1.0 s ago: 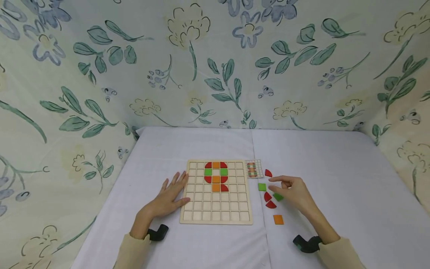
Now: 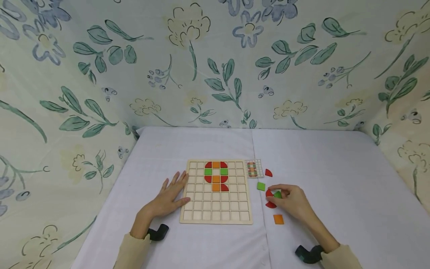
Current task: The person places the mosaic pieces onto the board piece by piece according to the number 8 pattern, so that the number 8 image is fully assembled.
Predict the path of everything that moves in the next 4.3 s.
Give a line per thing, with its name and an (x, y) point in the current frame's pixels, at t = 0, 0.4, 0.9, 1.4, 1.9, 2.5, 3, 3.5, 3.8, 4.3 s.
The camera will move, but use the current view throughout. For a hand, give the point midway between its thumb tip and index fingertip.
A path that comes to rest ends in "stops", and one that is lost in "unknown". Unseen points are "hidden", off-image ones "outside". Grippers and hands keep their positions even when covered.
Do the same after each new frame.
red quarter-circle tile: (269, 194) (267, 194) (266, 194) (265, 194) (266, 195) (248, 185) (210, 186) (207, 187) stops
right hand: (272, 195) (270, 195) (270, 196) (268, 196) (269, 196) (249, 188) (212, 188) stops

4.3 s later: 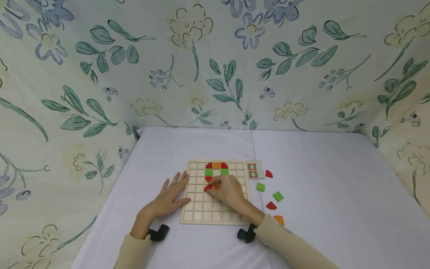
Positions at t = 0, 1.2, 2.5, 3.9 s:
right hand: (211, 189) (212, 189) (285, 194) (282, 193)

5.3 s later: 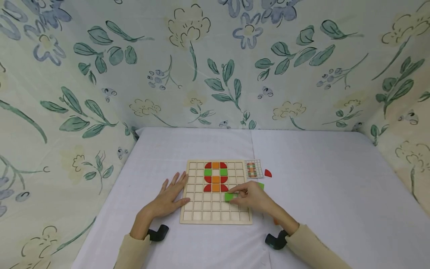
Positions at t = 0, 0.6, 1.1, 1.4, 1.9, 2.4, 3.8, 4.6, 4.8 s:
red quarter-circle tile: (272, 204) (272, 204) (272, 204) (272, 204) (272, 204) (270, 205) (269, 201) (265, 198) (254, 199)
right hand: (232, 200) (230, 199) (230, 199) (231, 198) (272, 194) (277, 205) (270, 204) (268, 201) (259, 202)

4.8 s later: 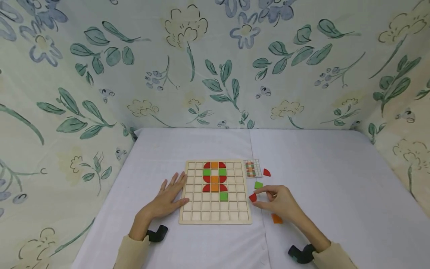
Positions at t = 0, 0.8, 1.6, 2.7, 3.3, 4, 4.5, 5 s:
red quarter-circle tile: (253, 198) (227, 204) stops
orange square tile: (277, 219) (277, 219) (277, 219) (277, 219) (277, 219) (275, 214) (248, 206) (218, 204)
right hand: (257, 201) (230, 208) (228, 208) (267, 187) (279, 205) (280, 216) (253, 209) (223, 208)

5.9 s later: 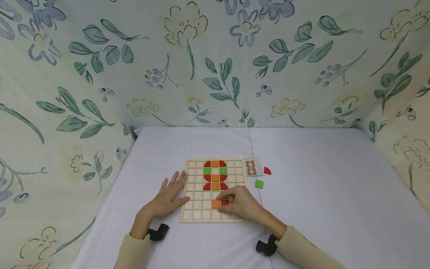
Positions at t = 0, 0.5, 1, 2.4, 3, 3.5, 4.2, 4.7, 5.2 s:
red quarter-circle tile: (267, 171) (267, 171) (267, 171) (270, 176) (273, 181) (272, 180) (227, 195) (206, 202) (206, 204)
right hand: (221, 207) (251, 187) (268, 185) (273, 179) (280, 183) (278, 182) (231, 197) (210, 205) (209, 206)

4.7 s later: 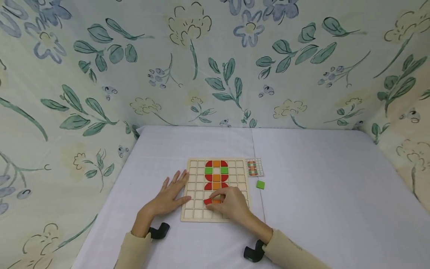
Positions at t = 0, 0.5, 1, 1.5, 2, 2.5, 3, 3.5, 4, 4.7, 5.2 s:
green square tile: (261, 185) (261, 185) (261, 185) (261, 185) (261, 185) (260, 185) (251, 185) (215, 194) (210, 195) stops
right hand: (211, 204) (210, 205) (211, 205) (211, 205) (244, 188) (267, 188) (256, 189) (221, 196) (214, 197) (212, 196) unknown

